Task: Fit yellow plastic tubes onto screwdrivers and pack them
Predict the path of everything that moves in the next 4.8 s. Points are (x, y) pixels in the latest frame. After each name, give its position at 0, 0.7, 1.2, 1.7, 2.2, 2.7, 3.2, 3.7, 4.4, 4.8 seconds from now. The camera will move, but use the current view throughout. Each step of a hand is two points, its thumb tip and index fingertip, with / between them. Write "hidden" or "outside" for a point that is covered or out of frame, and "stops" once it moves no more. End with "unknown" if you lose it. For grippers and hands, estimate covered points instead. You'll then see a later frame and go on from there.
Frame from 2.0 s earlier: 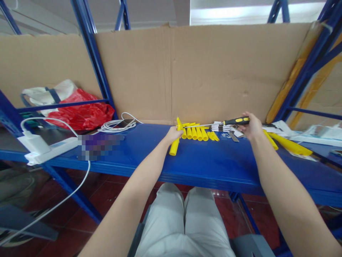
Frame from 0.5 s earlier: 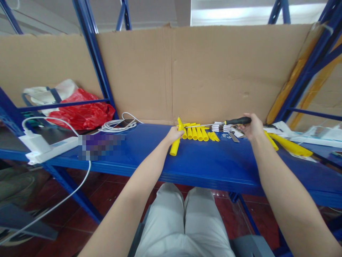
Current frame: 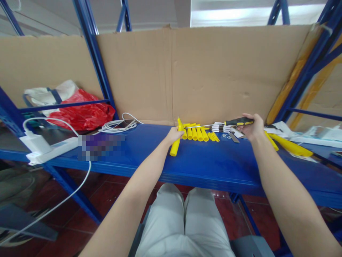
black and yellow screwdriver: (228, 123) (228, 123) (228, 122) (228, 122) (228, 121) (228, 122) (228, 121) (228, 122) (226, 124) (217, 126)
right hand: (246, 113)/(245, 114) (248, 110)/(244, 114) (246, 112)/(246, 115) (245, 111)/(245, 114) (246, 114)/(245, 114) (245, 113)/(245, 114) (244, 116)/(245, 114) (241, 114)/(247, 114) (241, 116)/(246, 114) (228, 117)/(233, 116)

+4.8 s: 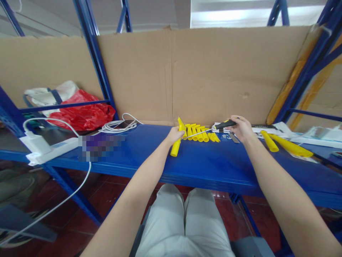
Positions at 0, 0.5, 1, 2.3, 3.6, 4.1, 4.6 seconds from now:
yellow plastic scraper with tube handle: (177, 142) (179, 142) (184, 144) (186, 145) (203, 143) hidden hidden
black and yellow screwdriver: (217, 126) (193, 141) stops
left hand: (183, 135)/(184, 134) (185, 135)/(186, 134) (192, 138)/(194, 137) (195, 139)/(197, 139) (212, 139)/(212, 138) unknown
right hand: (229, 118)/(233, 117) (204, 143)/(203, 138) (200, 137)/(197, 134) (221, 132)/(218, 132) (230, 136)/(229, 136) (235, 132)/(232, 133) (229, 139)/(228, 141)

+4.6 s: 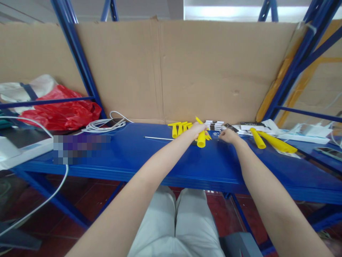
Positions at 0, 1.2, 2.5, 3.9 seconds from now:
black and yellow screwdriver: (172, 139) (172, 139) (172, 139) (180, 138)
right hand: (220, 137)/(219, 140) (219, 138)/(215, 138) (208, 129)/(210, 133) (196, 142)/(199, 139)

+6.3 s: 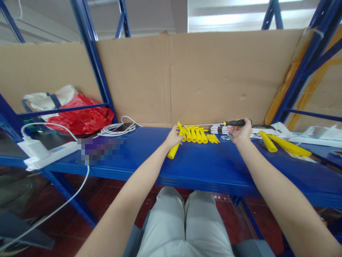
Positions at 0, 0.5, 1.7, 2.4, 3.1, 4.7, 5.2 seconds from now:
black and yellow screwdriver: (226, 123) (226, 124) (226, 124) (225, 124) (225, 124) (219, 125) (219, 126)
left hand: (183, 136)/(182, 129) (184, 135)/(181, 128) (183, 136)/(180, 128) (183, 136)/(181, 128) (183, 136)/(181, 129) (178, 139)/(176, 131) (177, 139)/(176, 131)

